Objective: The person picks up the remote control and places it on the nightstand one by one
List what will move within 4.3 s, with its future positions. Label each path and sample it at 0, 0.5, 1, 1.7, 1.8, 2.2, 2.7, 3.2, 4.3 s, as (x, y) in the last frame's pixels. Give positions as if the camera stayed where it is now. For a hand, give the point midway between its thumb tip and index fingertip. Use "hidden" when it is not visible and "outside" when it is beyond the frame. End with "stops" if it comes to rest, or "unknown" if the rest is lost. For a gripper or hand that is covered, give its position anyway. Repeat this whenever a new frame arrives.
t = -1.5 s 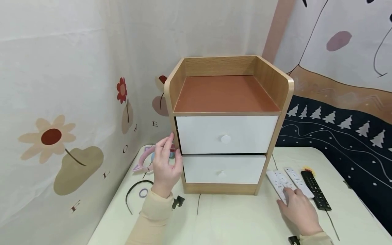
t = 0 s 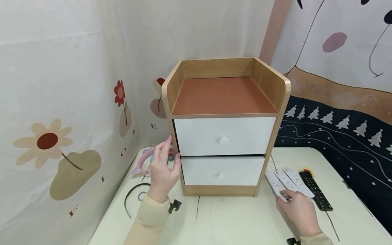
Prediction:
white remote control: (277, 186) (280, 172) (288, 158) (252, 132) (244, 126) (225, 112) (216, 105) (207, 100) (195, 94)
right hand: (274, 196) (277, 184) (285, 175) (257, 154) (249, 147) (229, 131) (219, 114) (206, 111) (192, 101)

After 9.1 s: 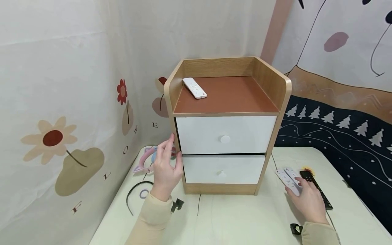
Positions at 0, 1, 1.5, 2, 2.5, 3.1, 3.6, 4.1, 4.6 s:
white remote control: (288, 182) (289, 182) (288, 183) (287, 182) (284, 175) (285, 162) (303, 141) (266, 129) (245, 111)
right hand: (288, 183) (290, 190) (288, 191) (285, 188) (280, 182) (281, 170) (302, 159) (268, 147) (246, 126)

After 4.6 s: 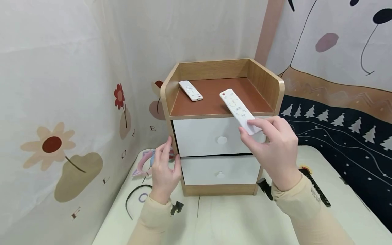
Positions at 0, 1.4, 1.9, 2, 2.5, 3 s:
white remote control: (240, 112) (220, 97) (214, 93) (214, 92) (210, 91) (208, 90)
right hand: (241, 127) (220, 103) (215, 98) (214, 97) (211, 97) (207, 96)

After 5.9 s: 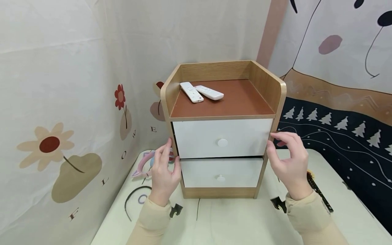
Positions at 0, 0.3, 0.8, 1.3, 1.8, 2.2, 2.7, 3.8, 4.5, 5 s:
white remote control: hidden hidden (294, 181) (294, 181) (297, 183) (297, 184) (298, 183) (294, 180) (292, 158) (300, 144)
right hand: (265, 139) (275, 153) (290, 170) (297, 181) (300, 188) (301, 192) (302, 194) (293, 189) (291, 174) (300, 168)

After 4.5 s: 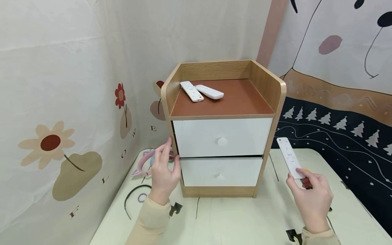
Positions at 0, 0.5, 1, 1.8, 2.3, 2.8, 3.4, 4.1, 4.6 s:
white remote control: (291, 158) (299, 144) (276, 132) (251, 102) (243, 101) (233, 98) (227, 93) (223, 90) (220, 89)
right hand: (290, 173) (299, 167) (282, 154) (253, 119) (243, 108) (232, 106) (226, 100) (224, 97) (222, 96)

